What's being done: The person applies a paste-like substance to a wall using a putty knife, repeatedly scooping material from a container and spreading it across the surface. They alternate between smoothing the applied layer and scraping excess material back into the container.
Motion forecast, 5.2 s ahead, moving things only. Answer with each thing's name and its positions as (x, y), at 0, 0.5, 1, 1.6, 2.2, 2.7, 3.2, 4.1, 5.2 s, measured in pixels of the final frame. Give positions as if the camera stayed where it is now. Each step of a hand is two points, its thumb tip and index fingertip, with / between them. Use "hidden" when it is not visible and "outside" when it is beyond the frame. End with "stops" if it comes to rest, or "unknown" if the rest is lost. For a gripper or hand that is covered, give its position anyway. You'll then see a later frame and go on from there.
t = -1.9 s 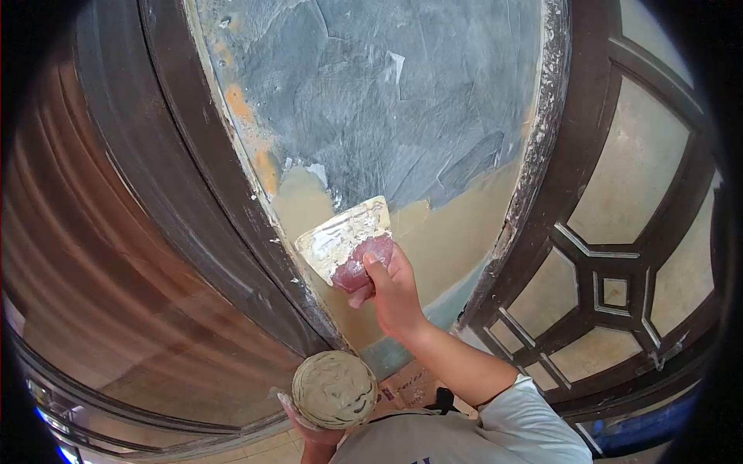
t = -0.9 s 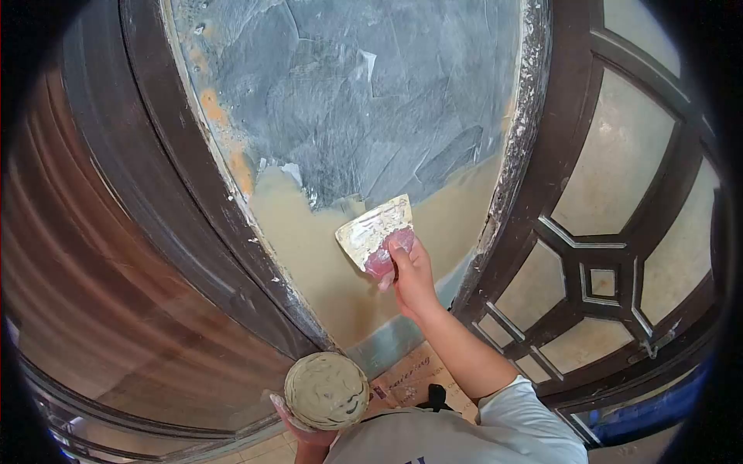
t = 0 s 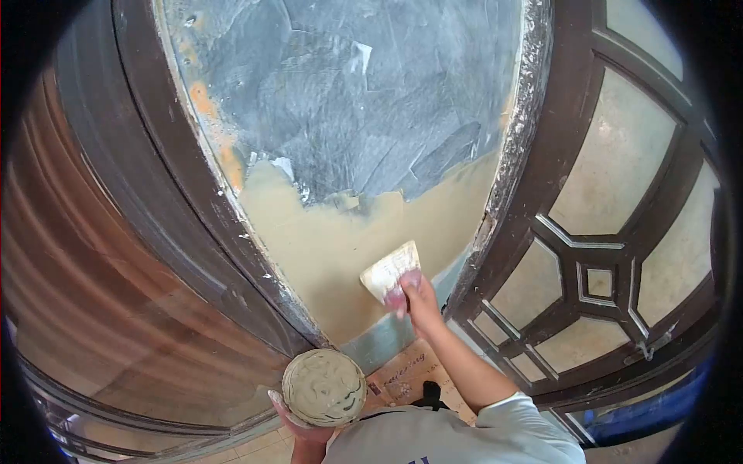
red putty knife: (394, 276) (384, 232) (391, 299) (356, 259) (347, 237) (380, 257) (381, 246) (345, 165) (378, 248)
round tub of beige putty: (324, 389) (324, 391) (331, 388) (327, 396) (334, 388) (326, 390) (335, 387) (345, 378) (347, 374)
left hand: (275, 402)/(298, 371) (272, 402)/(301, 370) (283, 398)/(309, 368) (274, 404)/(310, 372) (280, 395)/(315, 366) (285, 401)/(300, 371) (319, 408)/(303, 370) (290, 392)/(323, 355) (293, 389)/(325, 353)
right hand: (404, 279)/(400, 275) (398, 237)/(393, 232) (399, 304)/(398, 300) (366, 263)/(364, 261) (360, 246)/(360, 242) (390, 265)/(387, 264) (392, 254)/(389, 254) (385, 188)/(374, 173) (404, 235)/(391, 229)

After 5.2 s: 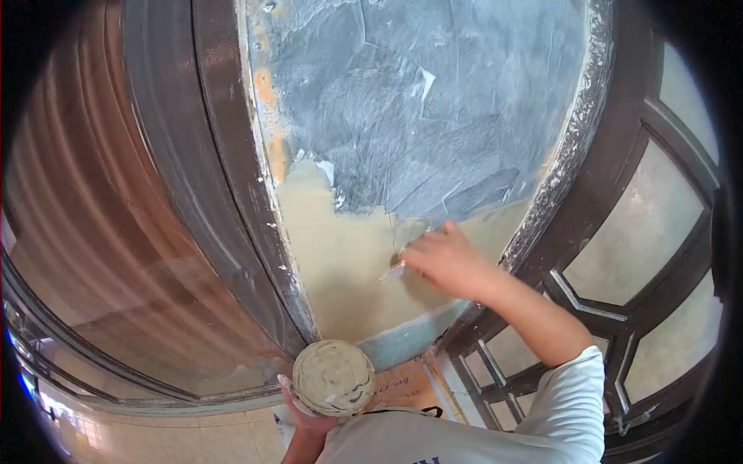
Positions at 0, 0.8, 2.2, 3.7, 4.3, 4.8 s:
red putty knife: (396, 268) (412, 236) (398, 192) (422, 314) (440, 334) (459, 302)
round tub of beige putty: (333, 378) (347, 370) hidden (370, 355) (392, 355) (406, 354)
left hand: (278, 379)/(318, 353) (292, 371)/(331, 345) unknown
right hand: (423, 262)/(413, 253) (450, 231)/(437, 221) (431, 196)/(426, 179) (443, 332)/(435, 317) (441, 315)/(447, 300) (453, 294)/(460, 277)

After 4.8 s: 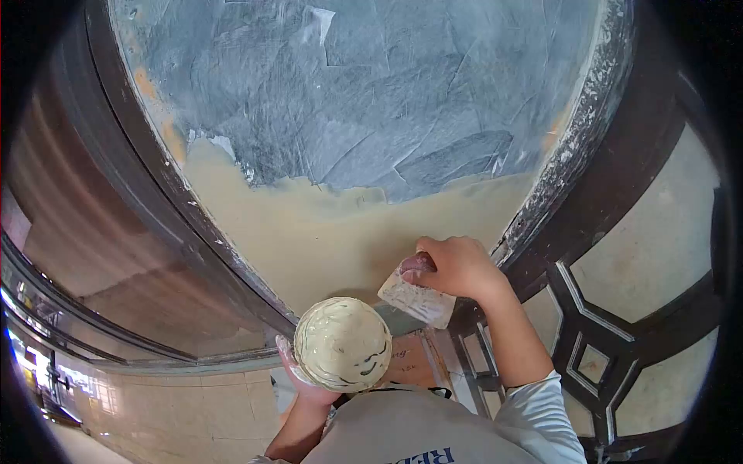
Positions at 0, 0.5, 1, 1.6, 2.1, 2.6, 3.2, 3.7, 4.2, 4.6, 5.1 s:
red putty knife: (417, 292) (400, 301) (351, 325) (318, 337) (296, 330) (362, 313) (333, 227) (336, 227) (330, 244) (340, 305) (288, 218)
round tub of beige putty: (342, 345) (365, 332) (365, 329) (329, 337) (298, 341) (260, 342) (258, 346) (259, 344) (249, 341) (249, 343) (244, 344)
left hand: (279, 343)/(325, 310) (303, 331)/(344, 301) (330, 327)/(345, 302) (294, 336)/(313, 307) (257, 336)/(283, 311) (221, 341)/(244, 314) (227, 344)/(248, 318) (222, 336)/(249, 318) (261, 371)/(241, 320) (224, 353)/(253, 324) (206, 346)/(245, 321)
right hand: (409, 283)/(424, 262) (403, 293)/(404, 260) (369, 316)/(362, 297) (331, 325)/(323, 319) (320, 307)/(301, 292) (371, 314)/(371, 300) (345, 237)/(341, 235) (352, 239)/(348, 238) (340, 254)/(342, 253) (344, 307)/(345, 307) (293, 234)/(301, 225)

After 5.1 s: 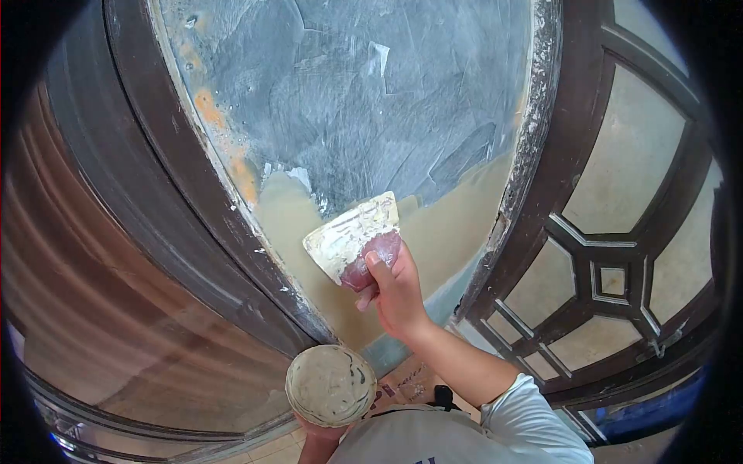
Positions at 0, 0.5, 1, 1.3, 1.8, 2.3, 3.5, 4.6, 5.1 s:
red putty knife: (356, 241) (381, 309) (393, 242) (391, 230) (402, 327) (411, 256) (411, 297) (449, 285) (451, 289)
round tub of beige putty: (331, 386) (326, 386) (336, 381) (334, 381) (341, 376) (347, 372) (371, 359) (414, 331) (437, 318)
left hand: (294, 405)/(320, 365) (287, 400)/(317, 368) (296, 392)/(325, 360) (279, 391)/(329, 355) unknown
right hand: (370, 253)/(369, 244) (388, 313)/(386, 311) (405, 251)/(404, 243) (403, 238)/(402, 230) (409, 332)/(407, 329) (419, 264)/(417, 260) (417, 294)/(420, 294) (455, 289)/(454, 288) (456, 292)/(454, 292)

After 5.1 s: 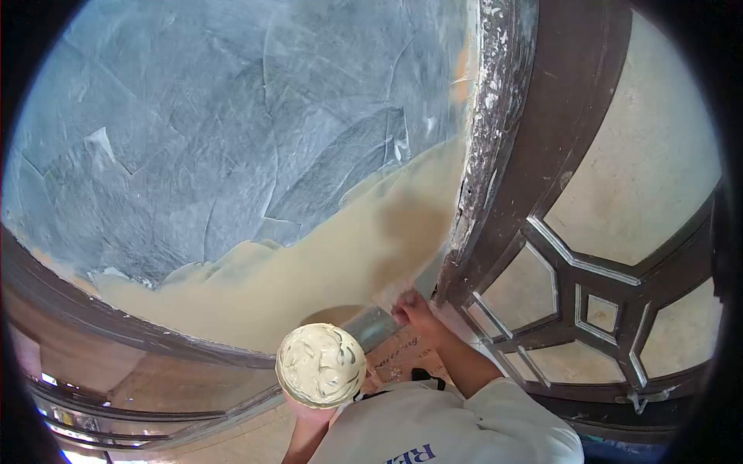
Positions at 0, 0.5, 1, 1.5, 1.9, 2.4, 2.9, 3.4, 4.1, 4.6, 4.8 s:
red putty knife: (396, 297) (382, 211) (420, 285) (426, 255) (425, 288) (389, 331) (334, 340) (336, 309) (277, 347) (251, 362) (254, 360)
round tub of beige putty: (322, 363) (348, 352) (357, 352) (363, 352) (355, 350) (328, 369) (302, 387) (273, 397) (225, 406) (219, 420) (220, 423)
right hand: (401, 302)/(401, 300) (396, 228)/(396, 219) (426, 287)/(425, 286) (435, 251)/(434, 254) (433, 289)/(431, 288) (391, 325)/(374, 315) (339, 336)/(334, 327) (353, 318)/(357, 300) (318, 396)/(302, 393) (283, 403)/(276, 405) (282, 400)/(276, 401)

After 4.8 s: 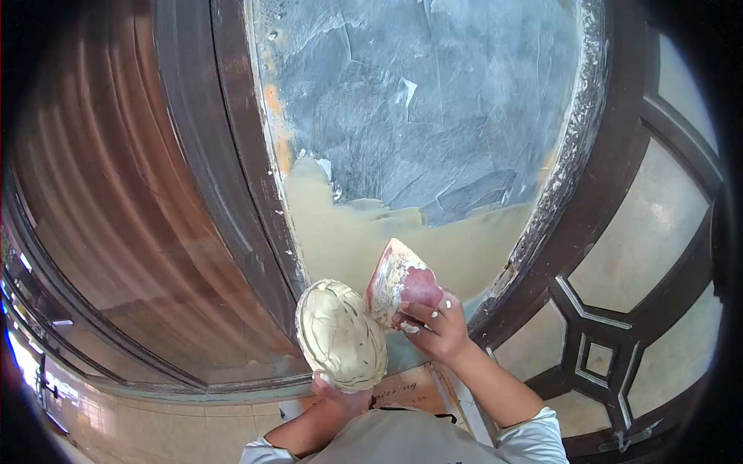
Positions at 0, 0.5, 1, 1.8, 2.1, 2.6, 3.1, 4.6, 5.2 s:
red putty knife: (402, 285) (412, 273) (412, 280) (434, 274) (449, 271) (443, 318) (423, 312) (400, 244) (400, 259)
round tub of beige putty: (340, 335) (378, 338) (400, 339) (391, 336) (389, 339) (376, 346) (363, 351) (347, 350) (349, 349)
left hand: (308, 374)/(333, 313) (323, 336)/(375, 307) (350, 326)/(398, 308) (330, 330)/(386, 307) (327, 331)/(385, 309) (317, 339)/(362, 317) (307, 347)/(350, 322) (296, 344)/(337, 322) (297, 344)/(337, 322)
right hand: (404, 328)/(406, 323) (421, 317)/(418, 313) (428, 313)/(420, 305) (451, 307)/(447, 301) (462, 306)/(459, 298) (453, 323)/(454, 317) (435, 308)/(427, 313) (413, 253)/(410, 249) (413, 267)/(409, 266)

